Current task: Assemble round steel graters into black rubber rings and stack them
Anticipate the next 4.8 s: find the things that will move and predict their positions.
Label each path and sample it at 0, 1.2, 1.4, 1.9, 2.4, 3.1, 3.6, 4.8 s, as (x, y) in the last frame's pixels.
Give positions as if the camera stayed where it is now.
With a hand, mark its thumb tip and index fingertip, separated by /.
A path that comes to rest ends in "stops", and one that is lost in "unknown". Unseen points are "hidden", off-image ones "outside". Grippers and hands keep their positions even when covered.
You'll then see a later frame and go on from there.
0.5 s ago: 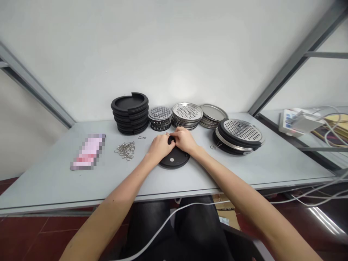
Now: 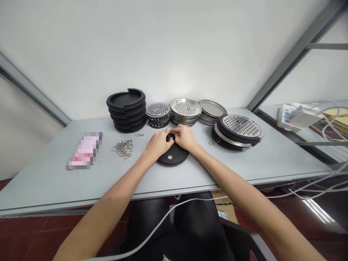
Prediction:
right hand: (176, 133)/(169, 133) (176, 131)/(172, 131) (174, 133)/(173, 135) (177, 130)/(174, 130) (177, 127)/(173, 126) (174, 133)/(173, 133) (176, 133)/(174, 133) (177, 128)/(178, 131)

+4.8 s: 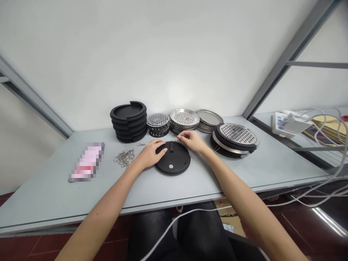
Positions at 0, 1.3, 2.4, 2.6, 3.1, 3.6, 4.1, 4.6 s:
black rubber ring with steel grater: (173, 158) (174, 158) (173, 157) (173, 156) (169, 152) (167, 148) (172, 141) (175, 143)
left hand: (166, 149)/(168, 144) (170, 156)/(170, 145) (171, 177)/(174, 148) (170, 175)/(174, 147) (168, 164)/(169, 143) (167, 155)/(164, 138) (156, 137)/(157, 131) (164, 143)/(164, 138)
right hand: (178, 137)/(178, 140) (179, 140)/(178, 141) (179, 140)/(176, 142) (178, 140)/(176, 141) (174, 146)/(169, 140) (172, 160)/(168, 144) (176, 136)/(176, 133) (180, 130)/(178, 132)

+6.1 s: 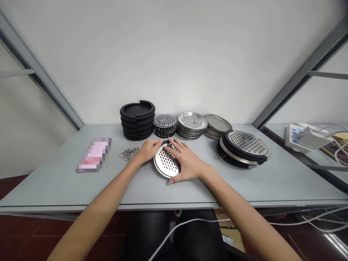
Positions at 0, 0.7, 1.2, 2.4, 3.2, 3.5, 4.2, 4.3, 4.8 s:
black rubber ring with steel grater: (170, 159) (170, 159) (177, 148) (260, 123) (248, 137) (248, 138) (247, 137) (251, 139) (251, 139)
left hand: (163, 140)/(166, 145) (162, 137)/(167, 141) (169, 149)/(168, 131) (165, 142)/(168, 135) (170, 151)/(171, 143) (170, 155)/(172, 146) (170, 154)/(171, 148) (171, 154)/(172, 149) (166, 150)/(170, 146)
right hand: (171, 184)/(164, 147) (167, 183)/(163, 147) (175, 157)/(175, 134) (258, 125)/(258, 106) (233, 146)/(241, 122) (235, 146)/(241, 125) (237, 140)/(239, 126) (236, 131)/(241, 120) (180, 138)/(177, 139)

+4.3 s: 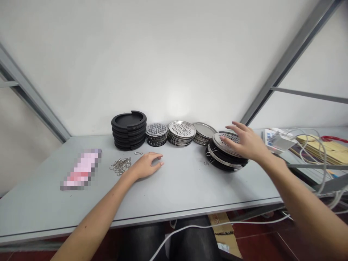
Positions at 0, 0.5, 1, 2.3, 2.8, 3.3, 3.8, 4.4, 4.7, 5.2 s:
shallow round steel tray: (205, 130) (205, 130) (205, 130) (204, 130) (205, 128) (193, 127) (171, 136) (164, 158) stops
left hand: (163, 163)/(164, 157) (159, 159)/(162, 154) (159, 159)/(163, 156) (161, 161)/(164, 156) (161, 162)/(164, 156) (161, 162)/(164, 154) (149, 144)/(151, 136) (154, 148)/(158, 145) (155, 150)/(158, 150) (158, 149)/(156, 140)
right hand: (220, 138)/(224, 128) (171, 146)/(168, 147) (168, 155)/(165, 158) (192, 132)/(195, 134) (193, 131)/(195, 130) (194, 134)/(188, 131) (178, 148)/(173, 142) (164, 168)/(158, 163) (160, 176)/(157, 166) (167, 158)/(166, 152)

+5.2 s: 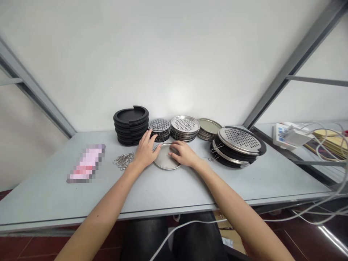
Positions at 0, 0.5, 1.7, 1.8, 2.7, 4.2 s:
perforated steel grater disc: (159, 125) (160, 124) (161, 120) (162, 123) (171, 136) (171, 146)
left hand: (160, 145)/(158, 136) (166, 141)/(164, 131) (160, 135)/(158, 122) (161, 136)/(159, 123) (167, 149)/(169, 135) (165, 141)/(166, 136)
right hand: (170, 153)/(169, 148) (168, 155)/(169, 148) (169, 157)/(168, 149) (169, 157)/(168, 149) (180, 138)/(178, 132) (182, 145)/(176, 142)

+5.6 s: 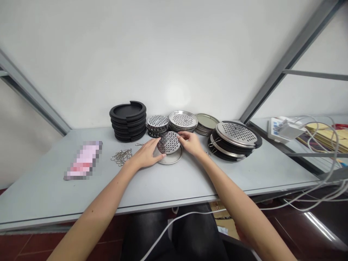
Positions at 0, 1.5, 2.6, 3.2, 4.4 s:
perforated steel grater disc: (169, 142) (169, 151) (168, 151) (169, 154) (167, 154)
left hand: (165, 155)/(162, 138) (164, 166)/(162, 141) (163, 163)/(160, 150) (164, 162)/(162, 152) (160, 171)/(161, 152)
right hand: (177, 136)/(177, 135) (178, 140)/(176, 142) (174, 141)/(172, 141) (176, 141)/(174, 142) (172, 145)/(171, 147)

